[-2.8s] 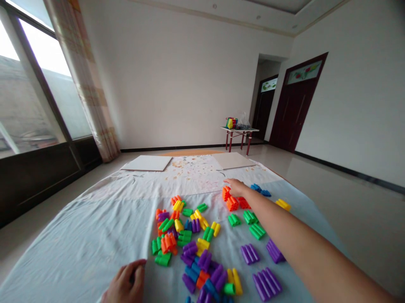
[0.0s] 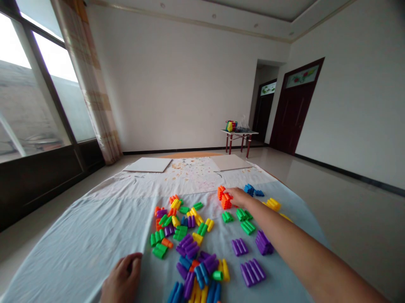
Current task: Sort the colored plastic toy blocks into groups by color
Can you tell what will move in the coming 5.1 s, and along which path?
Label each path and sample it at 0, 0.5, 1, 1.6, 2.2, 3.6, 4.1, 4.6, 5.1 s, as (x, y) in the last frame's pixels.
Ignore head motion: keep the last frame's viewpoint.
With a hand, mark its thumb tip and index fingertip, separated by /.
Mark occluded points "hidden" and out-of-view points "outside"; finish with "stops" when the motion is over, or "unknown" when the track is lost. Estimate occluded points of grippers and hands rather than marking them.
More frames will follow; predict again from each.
purple three-tube block: (191, 249) (191, 249) (188, 250) (208, 251) hidden (266, 238) stops
purple ridged block: (210, 264) (210, 264) (210, 264) (210, 264) (210, 264) (212, 264) (252, 270) stops
right hand: (232, 201)/(223, 195) (232, 201)/(227, 196) (190, 246)/(196, 236) (213, 261)/(198, 236) (264, 264)/(242, 242) (211, 278)/(206, 260) (256, 263)/(234, 242) (267, 274)/(243, 261) outside/(219, 298)

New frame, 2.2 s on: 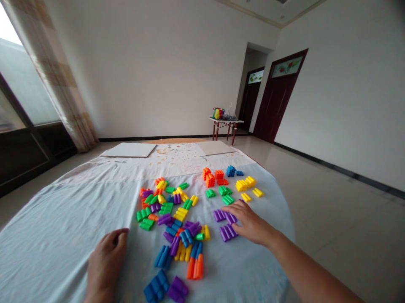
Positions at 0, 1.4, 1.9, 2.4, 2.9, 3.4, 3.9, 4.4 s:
orange two-tube block: (196, 267) (196, 267) (196, 267) (196, 267) (196, 267) (193, 265) (190, 244) (202, 198)
purple ridged block: (194, 229) (194, 230) (227, 230) stops
right hand: (237, 225)/(221, 210) (193, 240)/(189, 228) (231, 224)/(213, 210) (239, 232)/(220, 225) (204, 277)/(199, 252) (203, 278)/(192, 253) (194, 241)/(196, 253) (200, 202)/(202, 193)

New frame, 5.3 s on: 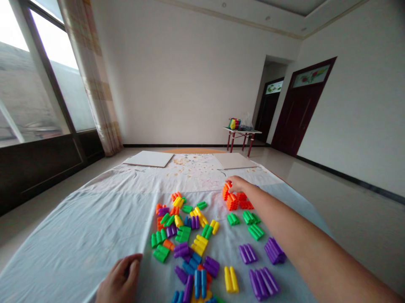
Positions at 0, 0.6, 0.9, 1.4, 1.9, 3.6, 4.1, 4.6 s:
yellow ridged block: (200, 245) (200, 245) (200, 245) (200, 245) (200, 245) (289, 203) hidden hidden
right hand: (230, 193)/(225, 183) (228, 190)/(225, 182) (230, 190)/(225, 184) (226, 186)/(227, 184) (218, 189)/(214, 183) (296, 209)/(284, 197) (279, 211)/(267, 203) (281, 216)/(270, 208)

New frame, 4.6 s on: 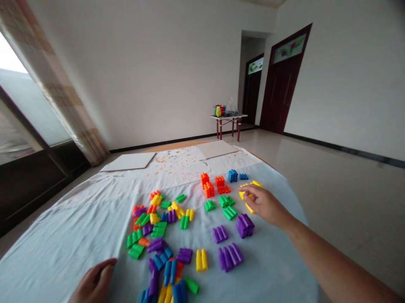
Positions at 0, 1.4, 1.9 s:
blue ridged block: (148, 299) (148, 299) (160, 263)
left hand: (108, 263)/(113, 263) (112, 269)/(122, 264) (116, 269)/(125, 261)
right hand: (244, 198)/(235, 192) outside (166, 284)/(158, 274)

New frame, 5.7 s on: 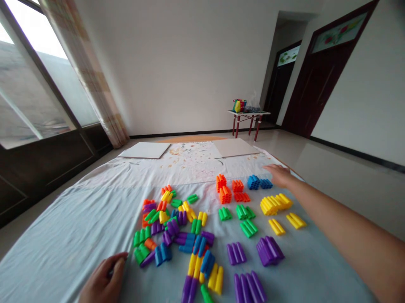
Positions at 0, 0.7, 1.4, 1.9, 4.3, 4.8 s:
yellow two-tube block: (216, 279) (216, 279) (216, 279) (191, 282) (194, 280) (194, 280)
right hand: (274, 178)/(261, 168) (184, 238)/(186, 216) (213, 281)/(208, 247) (189, 283)/(184, 246) outside outside

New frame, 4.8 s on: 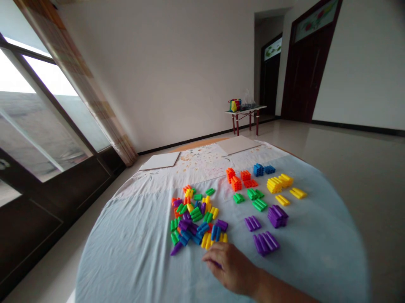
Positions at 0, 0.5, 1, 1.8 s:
right hand: (207, 263)/(201, 265) (184, 223)/(186, 214) (208, 247)/(196, 242) (214, 245)/(210, 243)

